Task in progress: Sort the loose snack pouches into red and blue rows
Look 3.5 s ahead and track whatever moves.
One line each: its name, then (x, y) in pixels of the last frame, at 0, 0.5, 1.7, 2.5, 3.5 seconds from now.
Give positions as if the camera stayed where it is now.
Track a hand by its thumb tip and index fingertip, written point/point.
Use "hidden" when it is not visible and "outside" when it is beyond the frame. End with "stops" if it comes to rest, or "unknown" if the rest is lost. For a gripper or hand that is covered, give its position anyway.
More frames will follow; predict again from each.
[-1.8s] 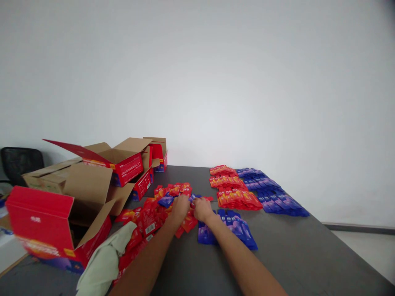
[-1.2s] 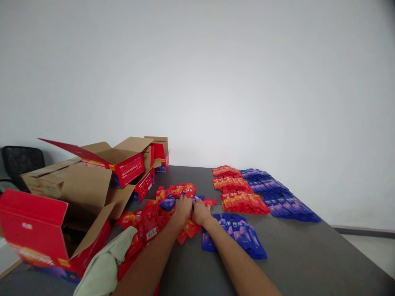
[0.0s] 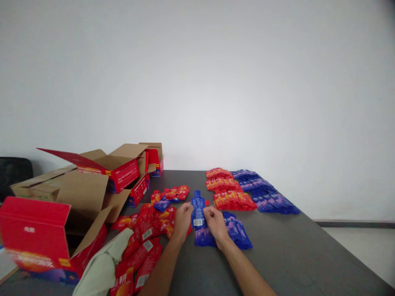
blue snack pouch: (198, 211) (205, 216) (221, 223) (221, 228) hidden
left hand: (192, 206)/(194, 210) (202, 215)/(199, 216) (222, 240)/(223, 222) (227, 242)/(224, 229) (188, 221)/(192, 215)
right hand: (205, 208)/(204, 215) (213, 209)/(211, 218) (228, 217)/(224, 212) (225, 224)/(223, 220) (194, 215)/(191, 213)

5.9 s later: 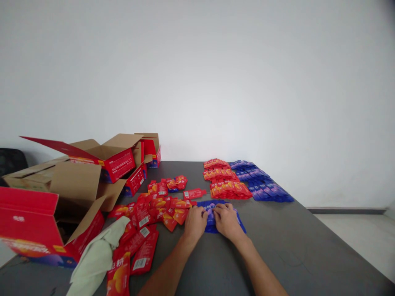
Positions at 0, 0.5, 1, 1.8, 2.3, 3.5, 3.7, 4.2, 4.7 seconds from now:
blue snack pouch: hidden hidden hidden hidden (172, 191) (178, 190) (177, 193) (182, 196) (208, 210)
left hand: (206, 212)/(207, 214) (212, 215)/(214, 209) (211, 215)/(213, 207) (171, 197)/(173, 195) (168, 193)/(171, 192) (172, 195)/(173, 199) (176, 194)/(175, 200) (185, 203)/(179, 203) unknown
right hand: (216, 212)/(212, 211) (217, 212)/(212, 209) (216, 210)/(213, 207) (182, 196)/(181, 196) (175, 192)/(174, 192) (181, 195)/(184, 201) (179, 199)/(181, 204) (182, 206)/(184, 211) (213, 221)/(213, 207)

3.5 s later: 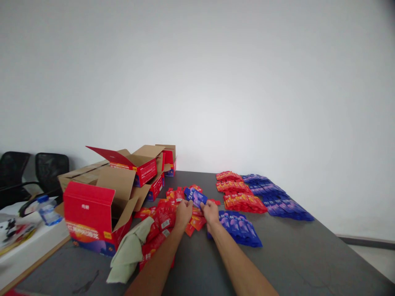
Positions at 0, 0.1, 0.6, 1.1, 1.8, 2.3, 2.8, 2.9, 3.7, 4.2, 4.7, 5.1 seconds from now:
blue snack pouch: (196, 197) (196, 200) (201, 202) (225, 218) (235, 227) hidden hidden hidden hidden hidden hidden hidden
row of blue snack pouches: (235, 228) (235, 228) (235, 228) (235, 228) (234, 227) (231, 226) (231, 225) (231, 225) (245, 228) (262, 230) (280, 233) (294, 234)
left hand: (191, 201)/(192, 205) (195, 200)/(194, 206) (204, 209)/(199, 209) unknown
right hand: (200, 202)/(202, 207) (198, 205)/(200, 210) (202, 212)/(203, 216) (230, 228)/(229, 216) (238, 240)/(237, 223) (240, 247)/(237, 222) (244, 244)/(237, 224) (244, 244)/(238, 224) (263, 249)/(253, 226) (287, 253)/(276, 230) (308, 255)/(296, 231) (325, 256)/(311, 232)

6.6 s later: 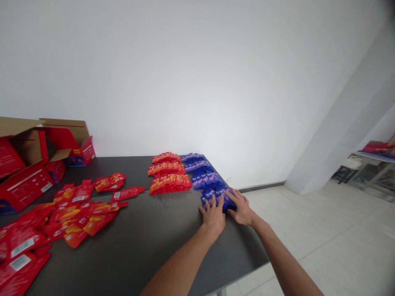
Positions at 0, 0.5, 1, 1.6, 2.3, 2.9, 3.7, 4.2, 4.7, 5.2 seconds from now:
red snack pouch: (109, 207) (109, 207) (109, 207) (109, 207) (117, 211) (121, 212) (115, 217) (108, 223) (103, 222) (103, 222)
left hand: (223, 216)/(222, 196) (218, 219)/(216, 198) (176, 219)/(177, 198) (117, 219)/(117, 201) (110, 215)/(118, 209) (111, 215)/(120, 205) (122, 218)/(120, 217) (122, 221)/(128, 218) (109, 213)/(116, 209) (120, 205)/(125, 200)
right hand: (232, 212)/(225, 192) (225, 214)/(221, 194) (185, 212)/(182, 192) (130, 223)/(128, 201) (116, 231)/(117, 209) (128, 218)/(125, 205) (136, 204)/(137, 205) (132, 213)/(131, 206) (132, 218)/(129, 213) (133, 217)/(130, 213)

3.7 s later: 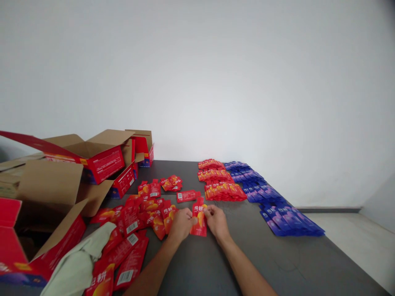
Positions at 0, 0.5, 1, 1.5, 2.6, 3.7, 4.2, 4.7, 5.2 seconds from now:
red snack pouch: (199, 218) (200, 224) (205, 223) stops
red snack pouch: (187, 197) (187, 197) (187, 197) (189, 199) (198, 219) (200, 219) (200, 224) stops
red snack pouch: hidden hidden hidden hidden (162, 214) (162, 214) (162, 213) (163, 210) (200, 208)
left hand: (196, 220)/(193, 218) (195, 222)/(198, 221) (183, 212)/(185, 210) (189, 206)/(190, 202) (190, 218)/(192, 213) (199, 234)/(204, 217) (180, 217)/(179, 206) (173, 215)/(174, 204) (200, 220)/(194, 197)
right hand: (206, 208)/(205, 210) (204, 216)/(200, 210) (202, 221)/(198, 216) (203, 220)/(199, 216) (210, 219)/(203, 217) (206, 236)/(202, 215) (198, 237)/(195, 214) (198, 235)/(197, 214) (204, 207)/(200, 208)

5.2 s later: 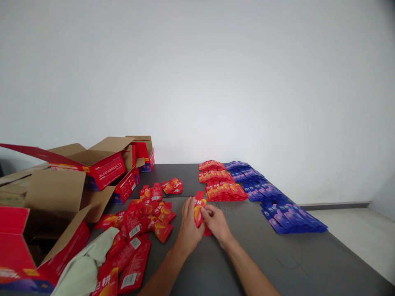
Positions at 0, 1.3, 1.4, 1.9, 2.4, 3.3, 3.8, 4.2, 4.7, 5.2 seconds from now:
red snack pouch: (199, 209) (194, 221) (194, 221) (196, 233) (193, 236) stops
red snack pouch: (164, 214) (164, 214) (164, 214) (164, 214) (164, 214) (171, 209) (188, 205) (189, 214) (188, 228) (189, 228)
left hand: (200, 220)/(194, 198) (197, 237)/(201, 222) (199, 240)/(202, 223) (201, 248)/(204, 231) (186, 233)/(185, 222) (172, 213)/(179, 209) (185, 216)/(186, 208) (184, 225)/(183, 207) (181, 234)/(187, 227) (192, 247)/(196, 230)
right hand: (203, 207)/(200, 209) (207, 237)/(198, 225) (207, 237)/(198, 225) (212, 247)/(202, 232) (204, 238)/(199, 225) (187, 212)/(182, 212) (193, 212)/(196, 204) (198, 214)/(198, 209) (201, 246)/(198, 226) (202, 247)/(201, 227)

